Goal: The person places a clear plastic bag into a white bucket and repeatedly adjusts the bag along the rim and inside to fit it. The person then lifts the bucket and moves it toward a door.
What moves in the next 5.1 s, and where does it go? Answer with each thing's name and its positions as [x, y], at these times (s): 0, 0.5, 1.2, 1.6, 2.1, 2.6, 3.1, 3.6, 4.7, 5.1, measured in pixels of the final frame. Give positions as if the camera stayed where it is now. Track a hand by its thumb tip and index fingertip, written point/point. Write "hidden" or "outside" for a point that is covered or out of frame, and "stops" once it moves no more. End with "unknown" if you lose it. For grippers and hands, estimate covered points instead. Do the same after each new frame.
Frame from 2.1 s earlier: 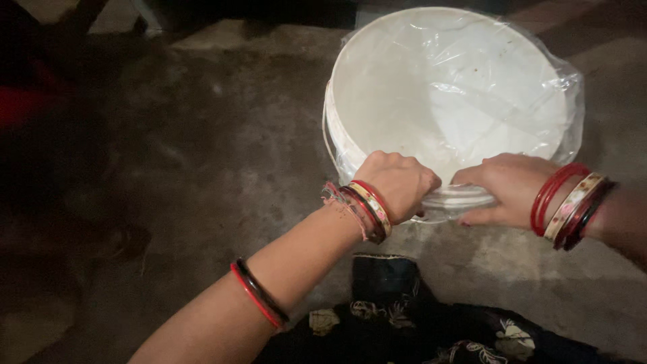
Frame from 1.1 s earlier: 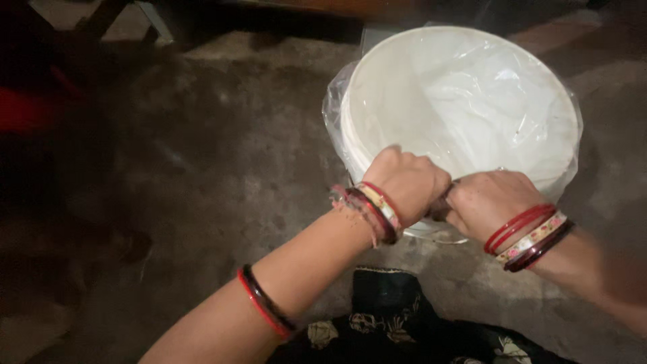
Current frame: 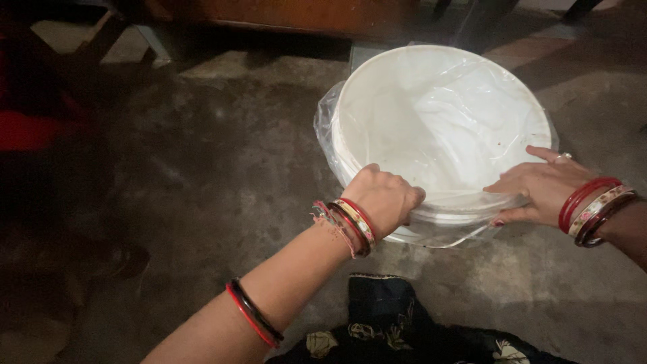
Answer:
white bucket: [442, 135] [449, 137] [454, 139] [455, 137] [444, 138] [433, 141] [435, 146] [433, 140] [443, 149] [448, 153]
clear plastic bag: [440, 131] [452, 131] [452, 135] [453, 134] [444, 133] [431, 137] [433, 142] [435, 136] [442, 144] [449, 145]
left hand: [408, 217]/[405, 204] [355, 160]/[355, 151] [388, 215]/[387, 203] [391, 205]/[388, 198] [341, 169]/[355, 148] [386, 224]/[384, 211] [380, 229]/[380, 216] [344, 184]/[357, 167] [382, 231]/[384, 213] [343, 184]/[362, 169]
right hand: [497, 229]/[497, 199] [418, 230]/[437, 217] [446, 244]/[455, 235] [498, 240]/[497, 214] [434, 233]/[442, 219] [435, 256]/[436, 228] [477, 249]/[481, 232] [441, 241]/[445, 218] [508, 245]/[512, 220] [460, 257]/[473, 247]

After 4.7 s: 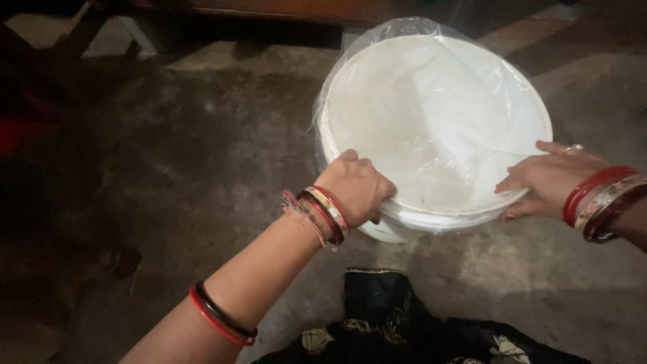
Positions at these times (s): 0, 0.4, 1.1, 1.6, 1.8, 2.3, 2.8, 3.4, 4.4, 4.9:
white bucket: [436, 130] [441, 133] [451, 137] [457, 135] [458, 137] [456, 136] [454, 136] [449, 137] [445, 140] [427, 133]
clear plastic bag: [435, 124] [441, 125] [454, 132] [462, 129] [462, 131] [466, 131] [463, 129] [454, 129] [449, 131] [433, 124]
left hand: [376, 219]/[378, 201] [333, 173]/[353, 156] [352, 147]/[328, 89] [362, 141]/[341, 94] [358, 140]/[339, 96] [357, 142]/[341, 98] [355, 141]/[338, 98] [352, 138]/[336, 97] [354, 132]/[331, 101] [359, 151]/[336, 104]
right hand: [507, 225]/[511, 200] [457, 242]/[471, 230] [404, 125]/[399, 114] [362, 116]/[352, 112] [365, 117]/[351, 112] [432, 85]/[430, 59] [474, 112]/[495, 88] [456, 203]/[455, 198] [456, 236]/[454, 222] [394, 236]/[387, 179]

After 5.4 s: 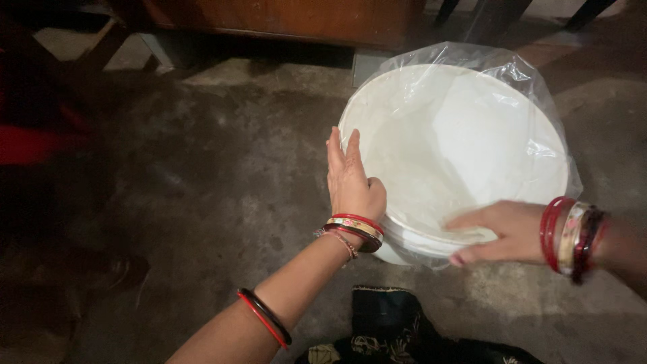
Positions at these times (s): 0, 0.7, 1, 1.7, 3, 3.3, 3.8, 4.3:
white bucket: [452, 160] [451, 160] [447, 156] [443, 158] [459, 149] [463, 151] [464, 152] [481, 168]
clear plastic bag: [456, 153] [456, 152] [450, 150] [444, 152] [463, 143] [466, 145] [467, 145] [483, 162]
left hand: [367, 182]/[352, 131] [365, 163]/[346, 120] [428, 180]/[414, 159] [461, 249]/[411, 238] [373, 136]/[361, 144] [375, 136]/[370, 139] [372, 137]/[367, 139] [379, 159]/[364, 149]
right hand: [449, 260]/[434, 223] [454, 251]/[464, 253] [458, 253]/[456, 206] [510, 247]/[517, 223] [565, 144]/[555, 148] [569, 149]/[556, 154] [564, 148]/[556, 159] [586, 171]/[569, 191]

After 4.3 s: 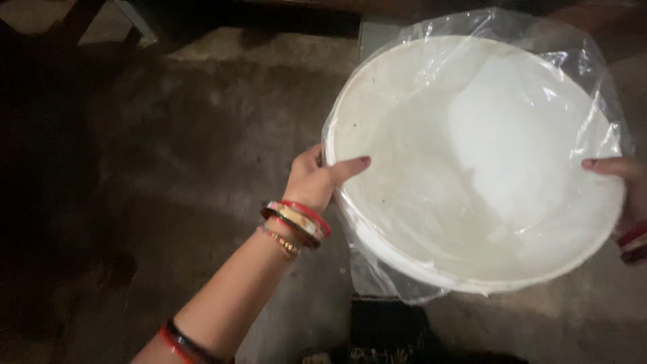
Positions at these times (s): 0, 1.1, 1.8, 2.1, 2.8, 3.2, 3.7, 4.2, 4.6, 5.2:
white bucket: [475, 164] [450, 231] hidden hidden hidden hidden hidden hidden outside outside
clear plastic bag: [477, 157] [452, 221] hidden hidden hidden hidden hidden hidden outside outside
left hand: [365, 161]/[350, 150] [309, 247]/[295, 205] [239, 243]/[246, 180] [197, 236]/[239, 136] unknown
right hand: [587, 161]/[570, 182] [548, 224]/[521, 225] [616, 254]/[564, 231] outside outside outside outside outside outside [632, 180]/[624, 182]

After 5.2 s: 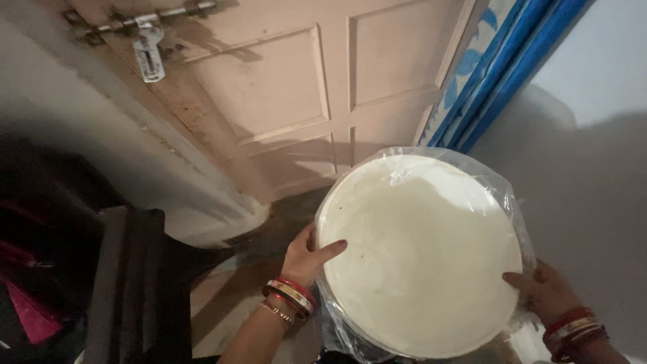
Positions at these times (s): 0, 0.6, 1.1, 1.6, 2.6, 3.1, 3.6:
white bucket: [420, 256] [415, 259] [415, 244] [416, 242] [377, 260] stops
clear plastic bag: [423, 253] [418, 257] [418, 242] [420, 242] [381, 260] stops
left hand: [344, 244]/[327, 224] [373, 304]/[340, 290] [397, 302]/[367, 285] [407, 294]/[375, 275] [393, 280]/[372, 251] [389, 245]/[367, 192] [401, 182]/[374, 83]
right hand: [508, 273]/[511, 268] [490, 297]/[504, 290] [496, 296]/[502, 290] [511, 283]/[513, 279] [438, 257]/[455, 225] [410, 239]/[421, 190] [423, 183]/[431, 97]

